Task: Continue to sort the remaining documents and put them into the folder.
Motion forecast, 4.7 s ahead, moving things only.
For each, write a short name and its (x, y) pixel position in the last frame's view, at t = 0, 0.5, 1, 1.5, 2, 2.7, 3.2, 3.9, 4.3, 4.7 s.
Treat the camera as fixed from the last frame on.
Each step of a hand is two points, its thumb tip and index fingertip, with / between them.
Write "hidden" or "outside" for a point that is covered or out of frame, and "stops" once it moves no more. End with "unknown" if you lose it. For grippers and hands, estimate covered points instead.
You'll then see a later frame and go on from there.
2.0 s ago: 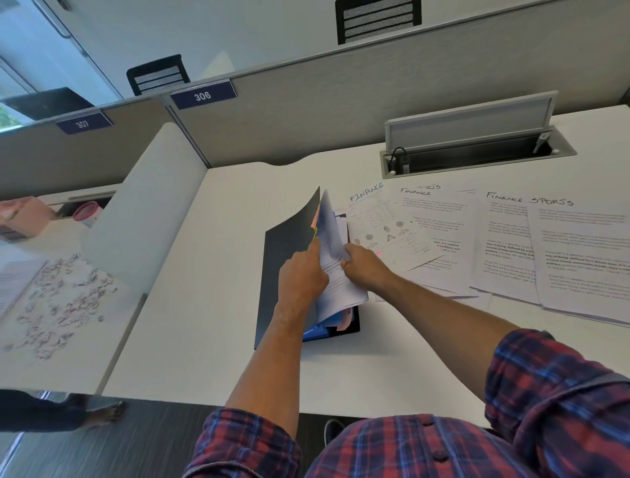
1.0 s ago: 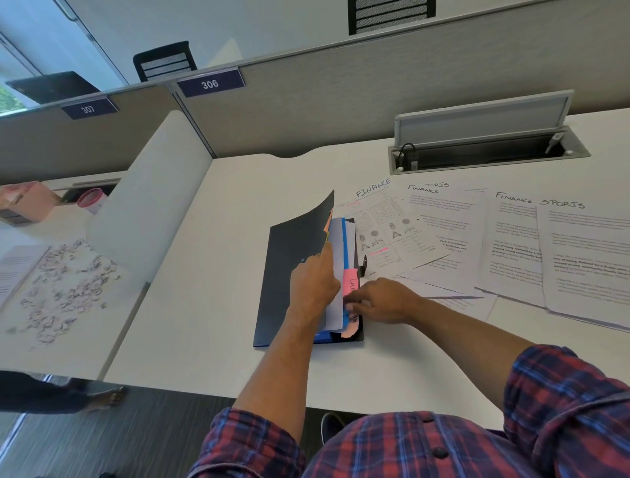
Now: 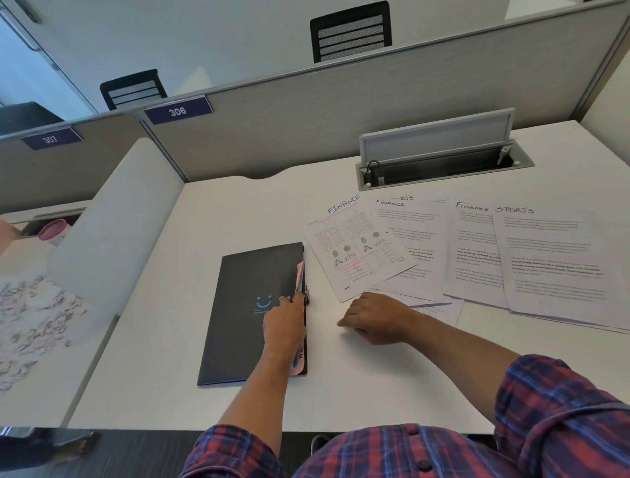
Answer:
Finance sheet with diagrams: (358, 246) (358, 246) (358, 246) (369, 231) (340, 210) (366, 242) (399, 216) (419, 224) stops
Finance text sheet: (417, 246) (417, 246) (417, 246) (417, 246) (406, 235) (410, 220) (375, 262) (383, 276) (382, 282) (379, 282)
left hand: (295, 320)/(297, 297) (309, 286)/(312, 275) (355, 282)/(328, 278) (342, 274)/(334, 264) (301, 269)/(301, 257) (327, 273)/(330, 267) (337, 264)/(345, 281) (347, 296)/(344, 291) (345, 298)/(345, 295) (346, 301)/(341, 289)
right hand: (357, 321)/(342, 322) (401, 294)/(411, 269) (402, 291)/(410, 268) (413, 293)/(404, 258) (427, 277)/(414, 254) (416, 269)/(406, 250) (398, 309)/(386, 284) (452, 288)/(469, 263) (456, 291)/(460, 260) (470, 299)/(453, 259)

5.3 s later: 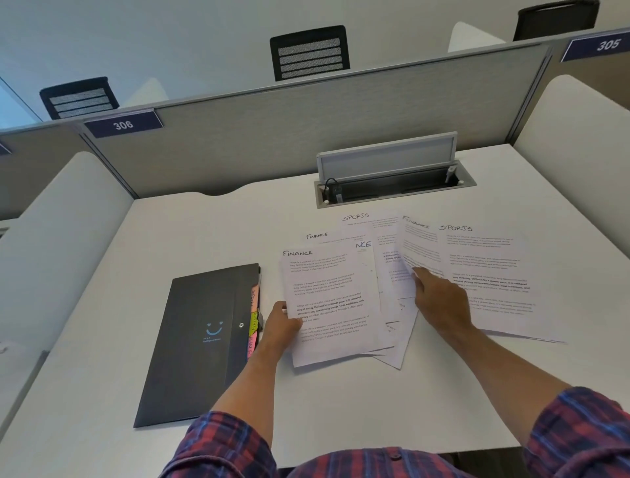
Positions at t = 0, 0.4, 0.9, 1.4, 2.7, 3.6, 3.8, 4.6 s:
Finance text sheet: (332, 301) (316, 337) hidden hidden hidden hidden hidden hidden
Finance text sheet: (423, 251) (347, 283) (335, 297) (334, 297) (332, 297) (291, 267) (305, 260) hidden
Finance text sheet: (330, 236) (330, 236) (330, 236) (330, 236) (385, 219) (348, 275) (363, 276) (350, 258)
left hand: (298, 321)/(292, 307) (301, 292)/(306, 313) (296, 325)/(299, 316) (294, 324)/(297, 317) (304, 317)/(291, 314) (300, 301)/(297, 291) (310, 301)/(309, 290) (334, 273)/(328, 257)
right hand: (416, 278)/(416, 275) (334, 317)/(327, 297) (387, 293)/(403, 286) (382, 302)/(401, 297) (427, 262)/(424, 262) (381, 287)/(387, 287) (382, 278)/(383, 268) (370, 263)/(374, 248)

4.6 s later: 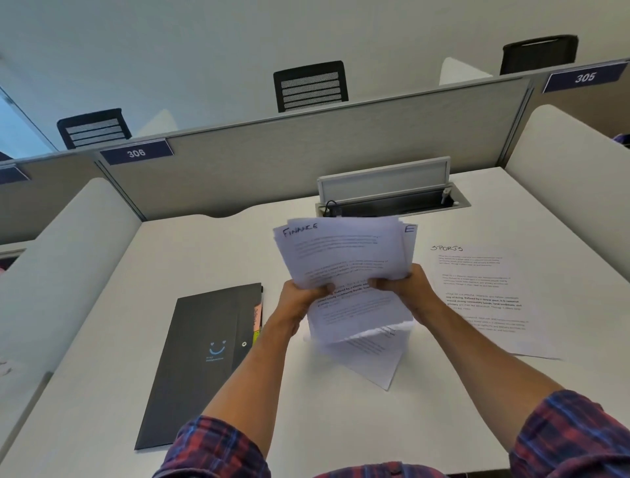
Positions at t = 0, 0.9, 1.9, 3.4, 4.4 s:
black expanding folder: (202, 361) (202, 361) (202, 359) (203, 357) (219, 345)
Finance text sheet: (349, 276) (362, 271) (366, 302) stops
left hand: (335, 291)/(328, 276) (336, 304)/(334, 297) (252, 300)/(251, 306) (248, 343)/(237, 329) (255, 331)/(248, 310)
right hand: (369, 281)/(372, 267) (382, 280)/(382, 275) (388, 321)/(394, 311) stops

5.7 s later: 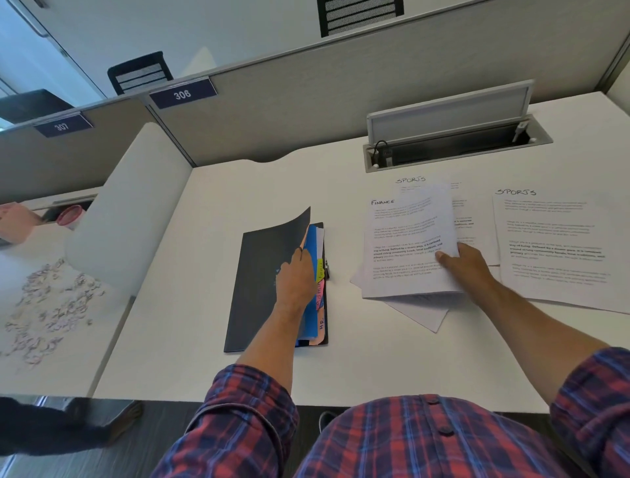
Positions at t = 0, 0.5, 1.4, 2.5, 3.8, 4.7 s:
black expanding folder: (270, 284) (269, 285) (261, 280) (259, 278) (264, 273) (288, 272)
Finance text sheet: (411, 241) (411, 245) (410, 244) (411, 244) (310, 251) (321, 250)
left hand: (306, 276)/(304, 256) (308, 284)/(310, 259) (302, 287)/(294, 259) (297, 275)/(284, 248) (298, 262)/(293, 247) (321, 251)/(319, 246)
right hand: (438, 252)/(440, 247) (440, 264)/(442, 255) (439, 264)/(445, 256) (440, 264)/(443, 255) (328, 262)/(320, 255) (317, 260)/(315, 263)

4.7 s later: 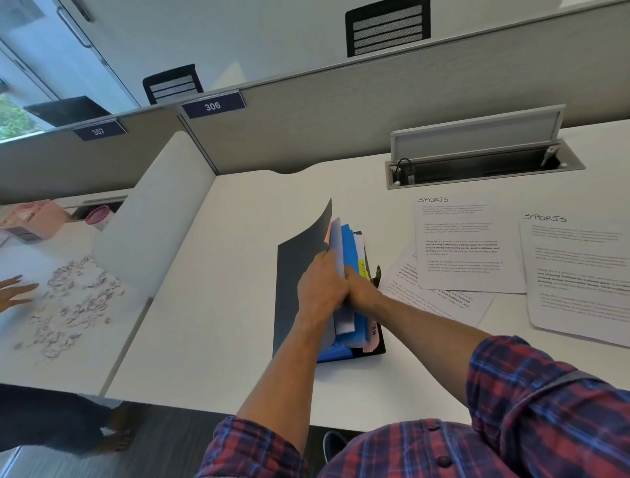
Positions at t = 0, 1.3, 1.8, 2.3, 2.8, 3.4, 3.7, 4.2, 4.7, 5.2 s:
black expanding folder: (305, 286) (282, 293) stops
Sports text sheet: (467, 244) (467, 244) (495, 240) (508, 245) (513, 243) (455, 244) (469, 249) (463, 257) (465, 264) (438, 257)
Sports text sheet: (441, 300) (441, 300) (441, 300) (441, 300) (441, 300) (441, 300) (441, 300) (441, 300) (472, 339) (468, 322)
left hand: (341, 267)/(338, 262) (408, 296)/(384, 288) (410, 306)/(386, 283) (450, 291)/(412, 275) (443, 286)/(425, 281) (378, 275)/(378, 276) (394, 276)/(389, 280) (405, 290)/(381, 278) (403, 296)/(399, 288) (380, 283)/(381, 285)
right hand: (336, 276)/(333, 278) (437, 300)/(452, 260) (489, 291)/(495, 258) (547, 299)/(552, 286) (553, 301)/(550, 297) (557, 324)/(553, 292) (569, 297)/(570, 298) (552, 294)/(557, 301) (569, 302)/(567, 307) (579, 276)/(578, 284)

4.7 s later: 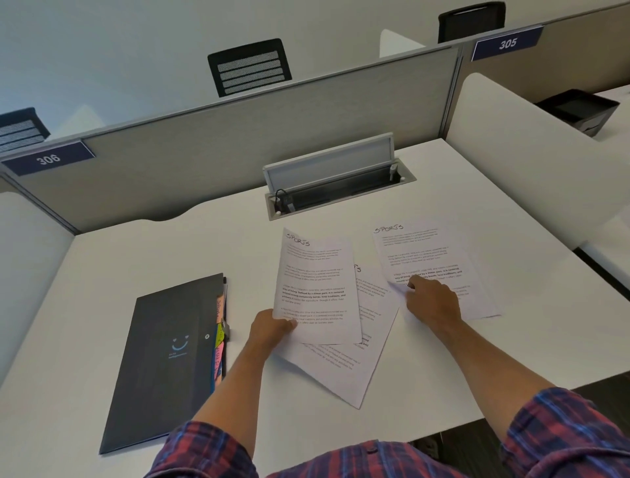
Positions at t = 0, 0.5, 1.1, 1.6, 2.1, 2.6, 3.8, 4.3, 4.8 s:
Sports text sheet: (317, 290) (297, 287) (301, 310) (282, 293) (283, 304) (282, 302) hidden hidden hidden
Sports text sheet: (346, 353) (341, 338) (358, 336) (337, 375) (361, 368) (363, 360) (362, 371) (337, 345) (358, 368)
Sports text sheet: (428, 266) (427, 263) (391, 244) (333, 303) (339, 306) (336, 302) (350, 286) (336, 232) (342, 258)
Sports text sheet: hidden (446, 298) (446, 298) (446, 298) (446, 298) (375, 273) (254, 318) (232, 266) (247, 301)
left hand: (293, 325)/(289, 318) (268, 319)/(271, 320) (272, 347)/(275, 335) (288, 313)/(293, 320) (297, 339)/(291, 331) (295, 335)/(290, 329) (290, 336)/(288, 329) (281, 311)/(277, 300) (288, 340)/(288, 325)
right hand: (418, 294)/(417, 299) (417, 272)/(418, 279) (384, 260)/(384, 253) (303, 332)/(302, 314) (401, 311)/(419, 300) (411, 314)/(413, 298) (355, 291)/(368, 280) (341, 257)/(348, 264) (336, 283)/(338, 283)

